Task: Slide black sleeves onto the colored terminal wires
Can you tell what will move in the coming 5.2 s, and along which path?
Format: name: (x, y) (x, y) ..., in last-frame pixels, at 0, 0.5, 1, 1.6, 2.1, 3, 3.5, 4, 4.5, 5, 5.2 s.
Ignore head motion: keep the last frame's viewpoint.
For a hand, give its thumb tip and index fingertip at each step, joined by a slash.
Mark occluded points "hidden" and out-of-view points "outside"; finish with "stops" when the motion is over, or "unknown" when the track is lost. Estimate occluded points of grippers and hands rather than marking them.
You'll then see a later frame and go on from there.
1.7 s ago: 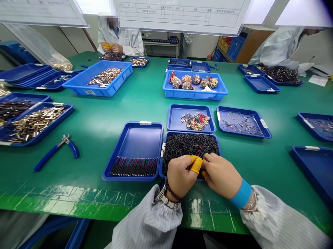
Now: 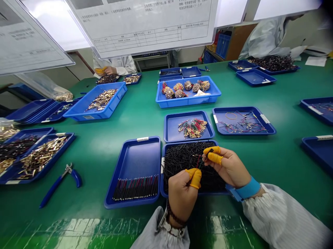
red and green terminal wire pair: (199, 162) (199, 162) (199, 162) (199, 162) (202, 167) (199, 169) (201, 172) (202, 174) (202, 169) (201, 173) (201, 176)
black sleeve: (211, 151) (209, 151) (208, 153) (214, 150) (210, 153) (204, 162) (202, 168) (203, 172) (202, 175) (201, 178) hidden
left hand: (198, 172)/(199, 187) (198, 172)/(199, 188) (197, 173)/(198, 189) (198, 171)/(202, 180) (202, 174)/(200, 192) (198, 174)/(201, 179) (208, 180)/(204, 187) (208, 182)/(204, 193) (206, 181)/(204, 186) (201, 182)/(199, 195) (202, 181)/(199, 196)
right hand: (209, 156)/(206, 152) (208, 156)/(205, 153) (205, 159)/(203, 157) (211, 154)/(206, 152) (207, 157)/(203, 156) (201, 166)/(207, 171) (203, 169)/(203, 171) (204, 172)/(201, 173) (202, 172)/(201, 170) (201, 173)/(199, 173) (205, 165)/(194, 168)

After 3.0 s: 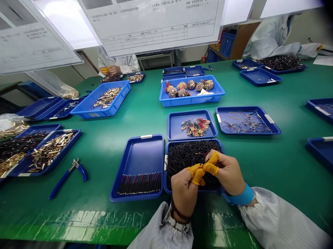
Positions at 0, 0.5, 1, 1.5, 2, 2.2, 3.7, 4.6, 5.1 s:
red and green terminal wire pair: (202, 167) (204, 170) (205, 171) (205, 166) (204, 170) (204, 173) (111, 197) hidden hidden
black sleeve: (208, 159) (205, 165) (206, 169) (205, 172) (204, 175) hidden (111, 201) hidden hidden
thin metal threading hook: (202, 154) (201, 154) (202, 154) (203, 154) (201, 154) hidden hidden hidden (219, 144)
left hand: (201, 171)/(204, 176) (211, 177)/(207, 184) (211, 179)/(206, 189) (209, 178)/(207, 183) (204, 179)/(202, 192) (204, 178)/(201, 192) (110, 202)/(112, 204) (161, 178)/(162, 179) (200, 157)/(199, 155)
right hand: (204, 163)/(210, 169) (207, 165)/(206, 168) (207, 168)/(204, 170) (205, 169)/(204, 167) (204, 170)/(202, 170) (208, 162)/(198, 165) unknown

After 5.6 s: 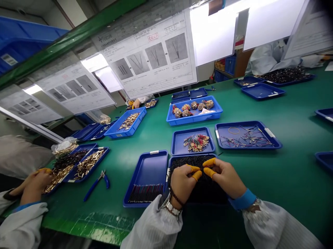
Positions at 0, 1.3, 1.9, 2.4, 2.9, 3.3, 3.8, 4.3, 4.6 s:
left hand: (199, 173)/(200, 170) (196, 173)/(200, 176) (198, 176)/(202, 179) (199, 173)/(202, 172) (200, 174)/(205, 185) (202, 178)/(205, 188) (201, 175)/(205, 186) (201, 178)/(205, 187) (203, 180)/(205, 190)
right hand: (206, 169)/(204, 166) (198, 170)/(199, 172) (200, 171)/(200, 172) (202, 168)/(203, 170) (223, 156)/(221, 155) (223, 157)/(222, 153) (224, 157)/(223, 155) (206, 163)/(207, 165) (205, 169)/(208, 171)

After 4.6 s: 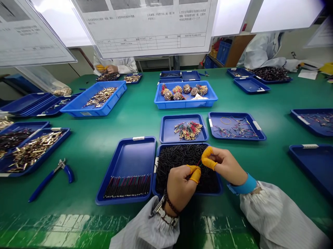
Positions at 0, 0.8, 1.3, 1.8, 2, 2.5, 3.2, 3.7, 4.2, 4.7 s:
red and green terminal wire pair: (200, 161) (201, 161) (203, 164) (205, 167) (197, 157) (189, 158) (194, 162) (193, 156) (195, 157) (195, 159)
black sleeve: hidden hidden hidden hidden hidden hidden (197, 167) (213, 154) (218, 153) (217, 155)
left hand: (198, 171)/(200, 182) (200, 172)/(203, 188) (202, 174)/(202, 189) (201, 176)/(203, 192) (195, 168)/(199, 172) (184, 165)/(191, 157) (188, 167)/(193, 163) (191, 166)/(194, 169) (189, 167)/(194, 172) (189, 168)/(192, 175)
right hand: (203, 161)/(204, 162) (215, 151)/(217, 152) (208, 156)/(211, 157) (213, 152)/(214, 155) (209, 159)/(213, 160) (203, 175)/(203, 173) (203, 172)/(201, 172) (208, 158)/(205, 155) (211, 157)/(209, 154) (211, 159)/(208, 157)

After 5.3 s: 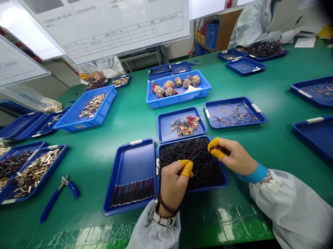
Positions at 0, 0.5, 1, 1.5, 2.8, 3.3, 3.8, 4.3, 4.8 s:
red and green terminal wire pair: (195, 155) (196, 156) (196, 156) (200, 160) stops
black sleeve: (218, 147) (218, 148) (218, 148) (211, 154) hidden hidden hidden hidden hidden
left hand: (190, 165)/(195, 172) (190, 166)/(195, 173) (190, 167)/(196, 172) (195, 170)/(200, 173) (197, 167)/(200, 169) (198, 169)/(202, 171) (199, 169)/(204, 172) (199, 169)/(204, 171) (198, 166)/(201, 164)
right hand: (212, 153)/(208, 151) (212, 154)/(208, 151) (212, 154)/(209, 152) (207, 161)/(203, 158) (208, 150)/(207, 146) (207, 155)/(204, 152) (210, 148)/(209, 146) (209, 153)/(206, 150) (219, 146)/(216, 145)

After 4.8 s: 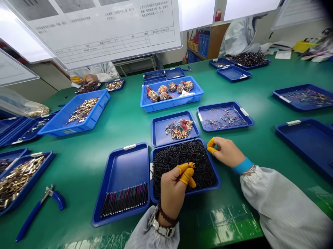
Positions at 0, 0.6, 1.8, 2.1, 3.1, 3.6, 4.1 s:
red and green terminal wire pair: (194, 160) (195, 164) (197, 170) (196, 173) (194, 168) (143, 196) (97, 220)
black sleeve: hidden (197, 162) (198, 170) (196, 174) (193, 173) (142, 200) (96, 225)
left hand: (191, 169)/(194, 167) (196, 172)/(197, 169) (200, 177)/(199, 181) (199, 177)/(199, 186) (189, 177)/(189, 193) (159, 201)/(160, 216) (94, 228)/(93, 225)
right hand: (211, 148)/(209, 148) (197, 163)/(197, 161) (197, 166)/(194, 166) (196, 172)/(196, 172) (194, 165)/(190, 168) (204, 161)/(199, 156) (209, 155)/(205, 152)

